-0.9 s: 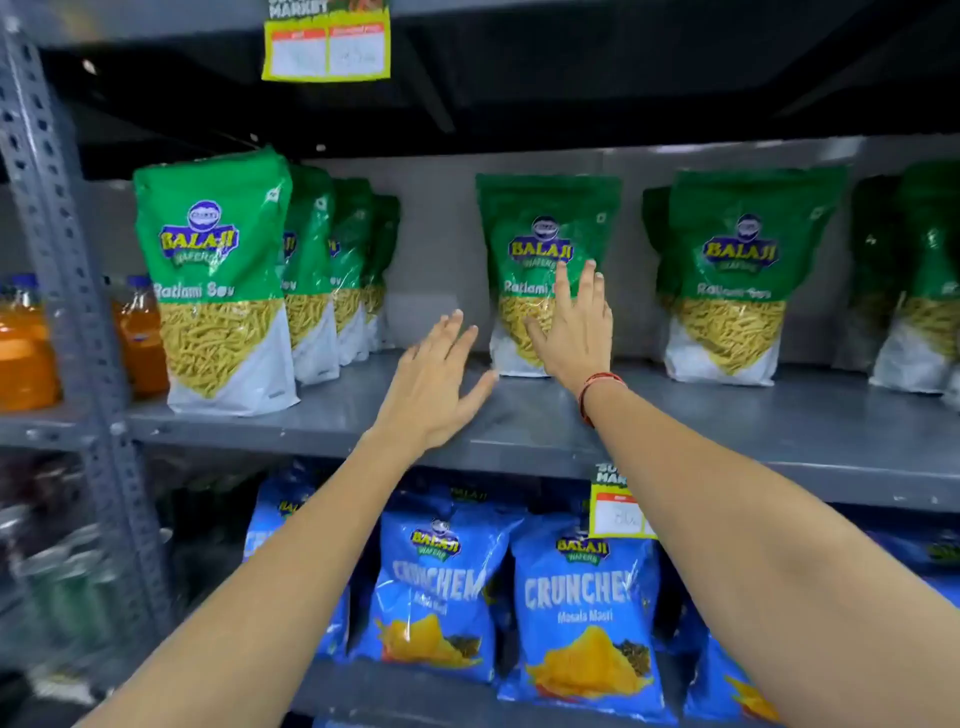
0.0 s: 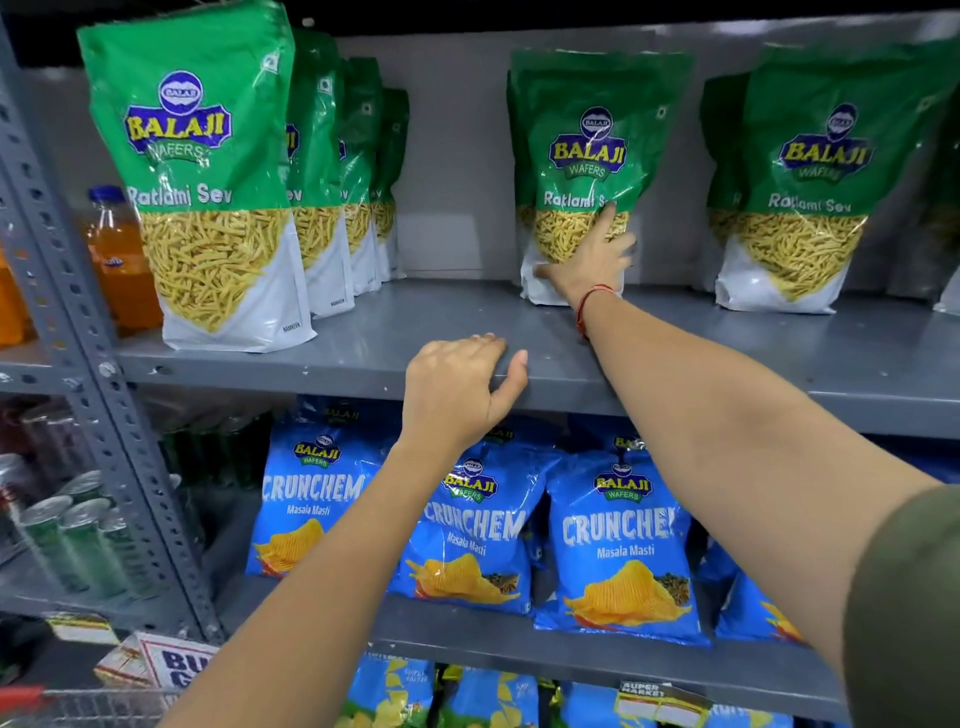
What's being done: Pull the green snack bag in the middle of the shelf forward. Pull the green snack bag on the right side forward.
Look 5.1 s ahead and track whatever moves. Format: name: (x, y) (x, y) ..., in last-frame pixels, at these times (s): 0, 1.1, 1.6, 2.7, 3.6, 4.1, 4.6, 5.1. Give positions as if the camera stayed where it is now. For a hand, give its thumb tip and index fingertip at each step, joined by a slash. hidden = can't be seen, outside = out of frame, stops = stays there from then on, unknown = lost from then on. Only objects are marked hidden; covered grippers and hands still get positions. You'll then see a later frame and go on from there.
green Balaji Ratlami Sev bag: (818, 180) (818, 180) (818, 180) (818, 180) (820, 176) (832, 176) (907, 170) outside
left hand: (512, 344)/(493, 359) (552, 373)/(493, 364) (553, 375)/(496, 351) (752, 373)/(705, 325) (865, 367)/(773, 377) (871, 367)/(769, 376) (906, 388)/(777, 385) (935, 402)/(793, 396)
right hand: (536, 268)/(615, 206) (532, 294)/(630, 210) (528, 307)/(642, 214) (818, 256)/(898, 218) (756, 276)/(848, 207) (778, 273)/(867, 201) (840, 291)/(952, 200) (906, 316)/outside

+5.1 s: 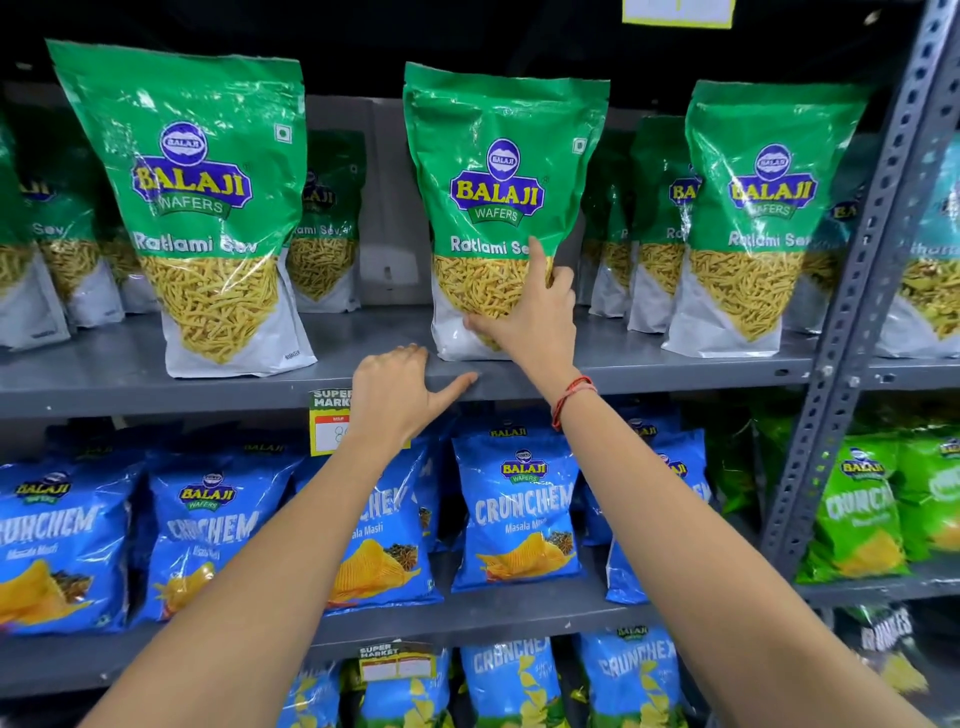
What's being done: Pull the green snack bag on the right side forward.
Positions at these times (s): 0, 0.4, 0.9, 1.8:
right hand: (466, 315)/(534, 239) (469, 322)/(542, 241) (477, 327)/(574, 249) (483, 321)/(543, 262)

